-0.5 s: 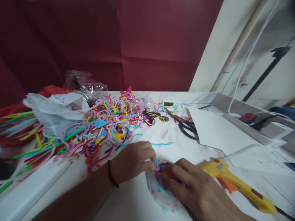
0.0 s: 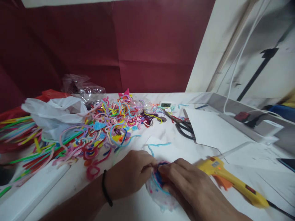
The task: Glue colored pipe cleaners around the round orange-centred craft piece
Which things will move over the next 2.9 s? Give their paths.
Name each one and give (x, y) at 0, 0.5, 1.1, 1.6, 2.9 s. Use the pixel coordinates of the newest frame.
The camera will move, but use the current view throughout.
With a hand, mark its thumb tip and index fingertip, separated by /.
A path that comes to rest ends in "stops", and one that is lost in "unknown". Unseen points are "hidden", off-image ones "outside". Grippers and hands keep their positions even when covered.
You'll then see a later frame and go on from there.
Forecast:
round orange-centred craft piece: (162, 181) (165, 179) (167, 178) (166, 174) (170, 175)
light blue pipe cleaner: (151, 150) (152, 150) (154, 148) (157, 146) (161, 148)
left hand: (150, 170)/(153, 176) (160, 185)/(155, 176) (167, 179)/(156, 175) (157, 179)/(162, 173) (167, 186)/(164, 167)
right hand: (164, 179)/(161, 181) (168, 182)/(164, 178) (173, 181)/(164, 177) (172, 179)/(165, 173) (183, 182)/(175, 168)

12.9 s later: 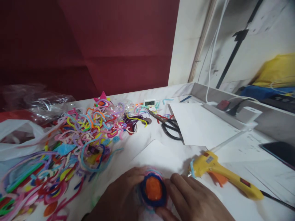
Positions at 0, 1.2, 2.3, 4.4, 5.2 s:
yellow hot glue gun: (216, 167) (216, 167) (216, 167) (235, 154) (234, 167)
round orange-centred craft piece: (153, 190) (155, 193) (154, 182) (156, 183) (157, 184)
light blue pipe cleaner: (190, 169) (193, 166) (195, 162) (182, 160) (180, 159)
left hand: (142, 197)/(146, 177) (157, 205)/(164, 177) (154, 187)/(156, 166) (152, 186)/(155, 165) (151, 188)/(158, 163)
right hand: (162, 204)/(163, 190) (160, 193)/(160, 190) (159, 191)/(161, 178) (259, 172)/(253, 175) unknown

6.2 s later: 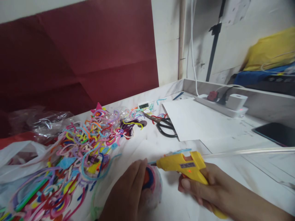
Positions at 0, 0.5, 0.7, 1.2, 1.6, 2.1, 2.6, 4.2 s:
yellow hot glue gun: (187, 166) (183, 165) (184, 165) (192, 173) (196, 181) (187, 169) (184, 166) (197, 183)
light blue pipe cleaner: (177, 152) (176, 152) (176, 152) (171, 155) (170, 154) (172, 154) (172, 153) (171, 155)
right hand: (175, 179)/(181, 188) (174, 182)/(182, 191) (174, 183)/(186, 193) (182, 190)/(190, 198) (188, 198)/(196, 207) (179, 182)/(186, 192) (174, 182)/(186, 192) (188, 195)/(193, 205)

